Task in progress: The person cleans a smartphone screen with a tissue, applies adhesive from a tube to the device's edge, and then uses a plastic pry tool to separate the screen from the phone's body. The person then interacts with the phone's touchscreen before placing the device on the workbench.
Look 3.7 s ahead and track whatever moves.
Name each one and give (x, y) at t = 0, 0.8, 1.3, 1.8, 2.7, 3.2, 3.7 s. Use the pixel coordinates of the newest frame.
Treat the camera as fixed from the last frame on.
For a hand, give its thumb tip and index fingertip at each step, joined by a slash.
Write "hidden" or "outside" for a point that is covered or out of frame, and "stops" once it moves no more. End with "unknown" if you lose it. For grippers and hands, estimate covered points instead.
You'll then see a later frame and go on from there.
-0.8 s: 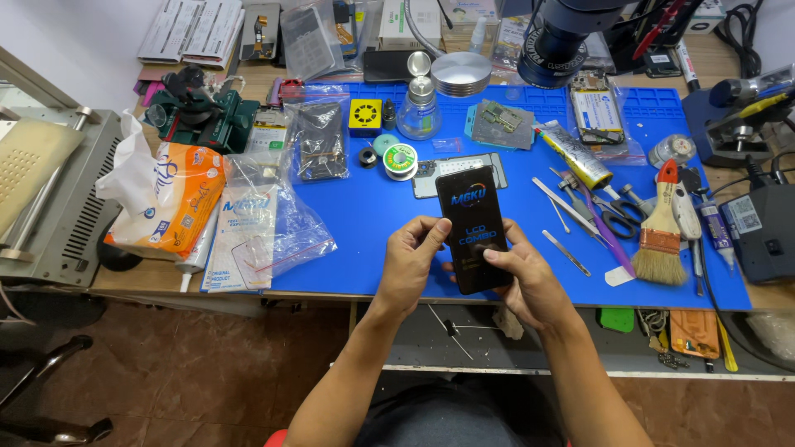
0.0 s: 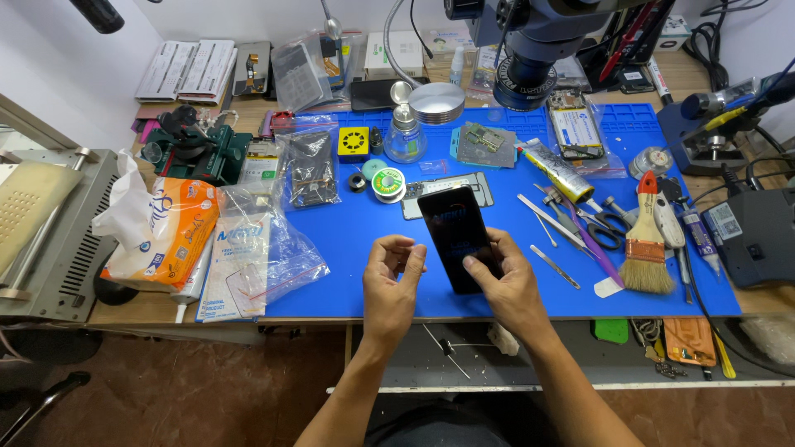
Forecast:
black smartphone with exposed back internals: (460, 238) (440, 251) (451, 259) (445, 251) stops
left hand: (425, 256)/(415, 250) (430, 267)/(423, 253) (367, 270)/(361, 262) outside (396, 197)/(397, 172) (411, 217)/(413, 199) (392, 219)/(394, 219)
right hand: (470, 266)/(473, 240) (467, 248)/(460, 225) (465, 249)/(453, 245) (458, 251)/(451, 241) (472, 196)/(477, 189) (469, 194)/(475, 186) (451, 229)/(448, 223)

